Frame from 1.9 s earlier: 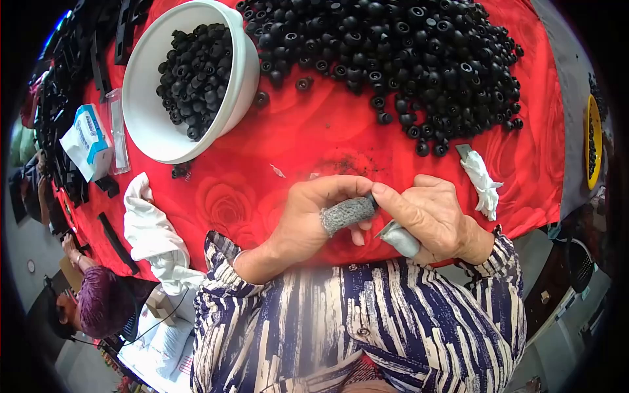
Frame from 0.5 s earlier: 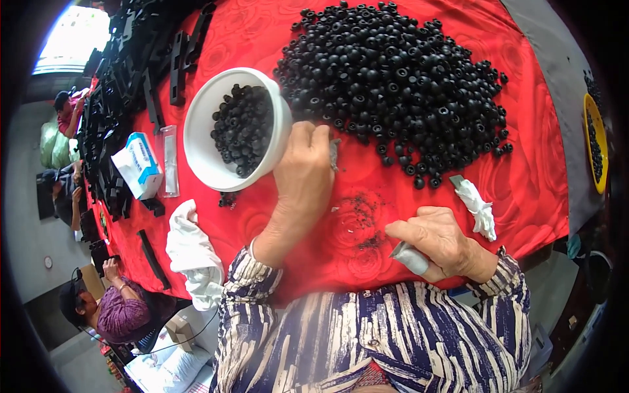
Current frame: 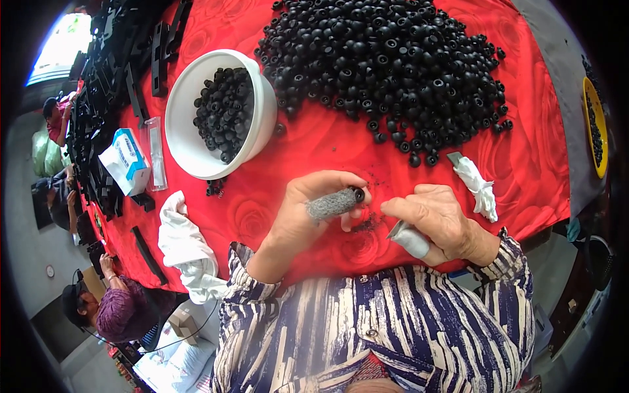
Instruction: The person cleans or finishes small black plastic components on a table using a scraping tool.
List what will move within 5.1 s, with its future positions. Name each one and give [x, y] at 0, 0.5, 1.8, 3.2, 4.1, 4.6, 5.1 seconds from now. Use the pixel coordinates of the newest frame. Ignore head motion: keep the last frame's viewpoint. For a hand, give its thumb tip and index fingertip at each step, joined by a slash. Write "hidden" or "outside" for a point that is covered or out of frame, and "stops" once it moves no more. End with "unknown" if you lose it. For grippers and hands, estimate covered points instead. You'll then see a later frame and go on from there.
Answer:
small metal scraper blade: [395, 230] [389, 230] [394, 233] [401, 211] [388, 216] stops
small round black plastic part: [359, 195] [367, 195] [373, 206] [373, 217] [378, 222] [378, 224] [380, 228]
left hand: [344, 196]/[359, 179] [357, 201]/[364, 181] [363, 212]/[379, 197] [370, 231]/[378, 210] [371, 235]/[384, 215] [370, 235]/[383, 216] [372, 233]/[385, 220]
right hand: [395, 234]/[387, 209] [388, 233]/[380, 199] [392, 238]/[384, 203] [407, 220]/[393, 193] [396, 221]/[390, 203] [393, 230]/[389, 208] [391, 226]/[392, 213]

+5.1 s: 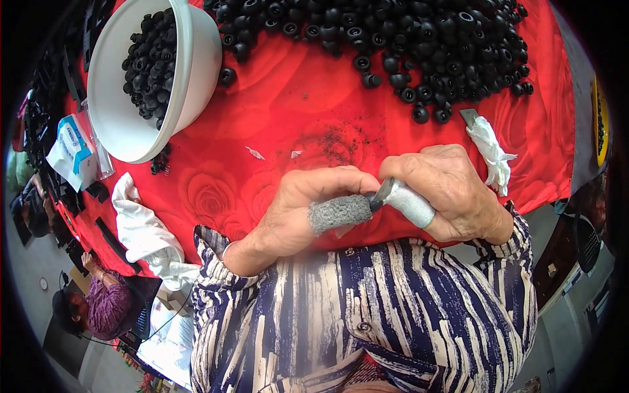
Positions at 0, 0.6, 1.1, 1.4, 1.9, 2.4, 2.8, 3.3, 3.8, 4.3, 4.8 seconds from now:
small metal scraper blade: [383, 191] [402, 229] [384, 213] [412, 223] [403, 194] [391, 205] [392, 202] [400, 181] [400, 189] [395, 230] [393, 263]
small round black plastic part: [374, 201] [357, 173] [366, 174] [368, 173] hidden hidden hidden hidden hidden hidden hidden
small round black plastic part: hidden hidden hidden hidden hidden hidden [296, 124] [296, 124] [339, 179] [373, 206] [372, 241]
handful of round black plastic parts: hidden hidden hidden hidden hidden [297, 32] [336, 125] stops
left hand: [362, 207]/[378, 187] [342, 175]/[366, 163] [352, 179]/[372, 160] [355, 188]/[364, 163] [188, 125]/[123, 97] [324, 83]/[318, 39] [307, 164]/[291, 129] [278, 159]/[271, 135] [315, 179]/[333, 161] [358, 195]/[372, 186] [364, 238]/[372, 230]
right hand: [388, 198]/[388, 181] [397, 242]/[386, 220] [379, 216]/[365, 160] [393, 227]/[388, 172] [399, 198]/[396, 156] [386, 213]/[384, 175] [388, 211]/[386, 171] [395, 196]/[397, 167] [393, 200]/[389, 166] [377, 216]/[376, 194] [391, 237]/[370, 225]

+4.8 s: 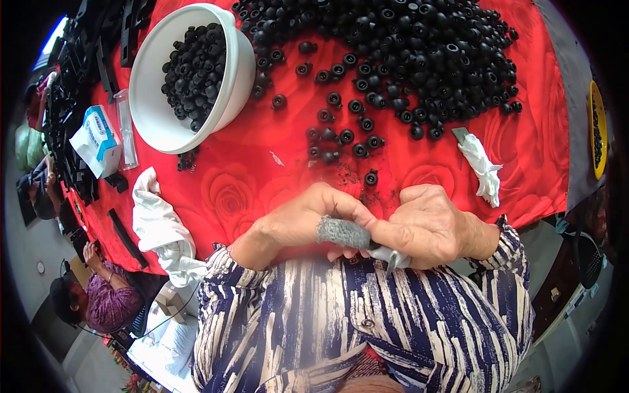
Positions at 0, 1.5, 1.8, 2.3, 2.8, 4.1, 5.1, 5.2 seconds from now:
small metal scraper blade: [391, 263] [379, 199] [378, 199] [377, 200] [377, 201] [373, 201] [378, 222] [383, 220]
small round black plastic part: [374, 243] [367, 207] [366, 206] [366, 206] [367, 205] [364, 197] [362, 185] [361, 184]
left hand: [367, 240]/[374, 235] [357, 211]/[375, 199] [356, 209]/[375, 197] [354, 209]/[373, 195] [356, 208]/[373, 196] [354, 196]/[373, 191] [358, 188]/[376, 179] [363, 188]/[382, 179]
right hand: [391, 242]/[372, 226] [385, 214]/[380, 192] [385, 213]/[380, 191] [386, 214]/[380, 193] [383, 215]/[378, 194] [386, 213]/[378, 192] [387, 213]/[372, 178] [391, 214]/[377, 180]

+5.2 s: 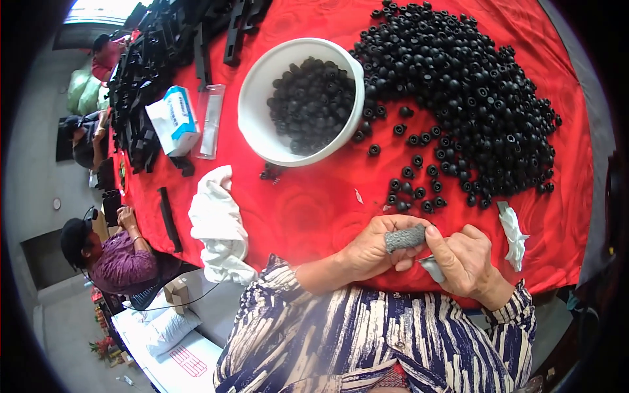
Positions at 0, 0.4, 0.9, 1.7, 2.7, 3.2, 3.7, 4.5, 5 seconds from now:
small metal scraper blade: [427, 260] [430, 252] [430, 262] [426, 274] [426, 272] [440, 241] [433, 243] [431, 247] [431, 250]
small round black plastic part: [417, 228] [416, 224] [420, 233] [419, 238] [421, 241] [419, 248] [420, 250] [422, 254] [421, 256]
left hand: [417, 231]/[431, 228] [404, 223]/[420, 216] [410, 237]/[422, 221] [408, 228]/[419, 218] [415, 246]/[426, 235] [415, 254]/[424, 244] [411, 255]/[426, 241] [414, 259]/[429, 246] [413, 260]/[429, 248]
right hand: [432, 258]/[431, 226] [428, 254]/[432, 227] [427, 264]/[434, 234] [430, 270]/[427, 239] [423, 270]/[426, 237] [445, 250]/[442, 231] [435, 254]/[436, 232] [433, 259]/[434, 239] [432, 261]/[434, 245]

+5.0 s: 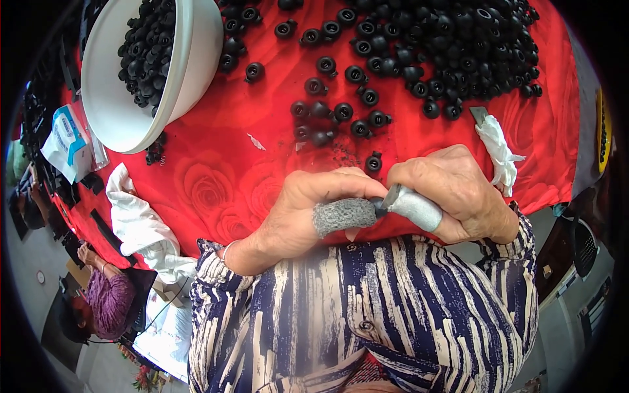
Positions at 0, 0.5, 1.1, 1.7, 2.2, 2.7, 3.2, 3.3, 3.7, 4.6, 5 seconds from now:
small metal scraper blade: [390, 196] [406, 212] [399, 231] [394, 219] [404, 216] [389, 223] [390, 228] [391, 229] [393, 231] [409, 223] [396, 188]
small round black plastic part: [378, 206] [372, 183] [299, 180] hidden hidden hidden hidden hidden hidden hidden hidden
small round black plastic part: [314, 86] [314, 86] [314, 86] [325, 103] [337, 123] [374, 182] [368, 182] [368, 182] [370, 187] [371, 190] [376, 197]
left hand: [368, 215]/[387, 192] [356, 184]/[379, 169] [302, 189]/[296, 159] [287, 96]/[288, 76] [323, 125]/[328, 92] [359, 190]/[375, 164] [368, 204]/[375, 170] [365, 192]/[371, 160] [363, 205]/[369, 171] [367, 204]/[377, 173] [368, 213]/[380, 186]
right hand: [395, 212]/[393, 189] [398, 220]/[385, 168] [391, 233]/[387, 194] [386, 220]/[386, 190] [394, 223]/[398, 183] [392, 214]/[383, 180] [400, 212]/[385, 179] [400, 212]/[384, 178] [407, 212]/[386, 180] [398, 234]/[397, 180] [392, 204]/[394, 168]

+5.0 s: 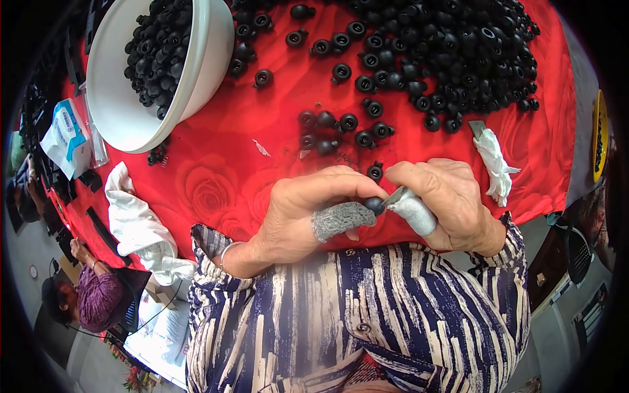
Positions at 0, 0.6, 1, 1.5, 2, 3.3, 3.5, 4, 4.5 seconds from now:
small metal scraper blade: [394, 196] [392, 195] [391, 200] [379, 249] [396, 222] [418, 235] [417, 234] [400, 227] [401, 233]
small round black plastic part: [374, 205] [376, 206] [376, 209] [363, 190] [373, 192] hidden hidden hidden hidden
small round black plastic part: [263, 78] [263, 78] [263, 78] [263, 78] [263, 78] hidden hidden [374, 180] [373, 188]
left hand: [367, 220]/[379, 194] [366, 221]/[381, 193] [367, 223]/[381, 195] [357, 200]/[373, 182] [357, 201]/[375, 178] [271, 105]/[268, 80] [260, 96]/[267, 66] [351, 180]/[374, 163] [366, 199]/[377, 176]
right hand: [390, 212]/[393, 177] [397, 202]/[391, 173] [393, 215]/[391, 180] [389, 250]/[384, 235] [393, 227]/[381, 177] [406, 240]/[395, 214] [408, 239]/[399, 213] [394, 231]/[389, 185] [391, 235]/[383, 190]

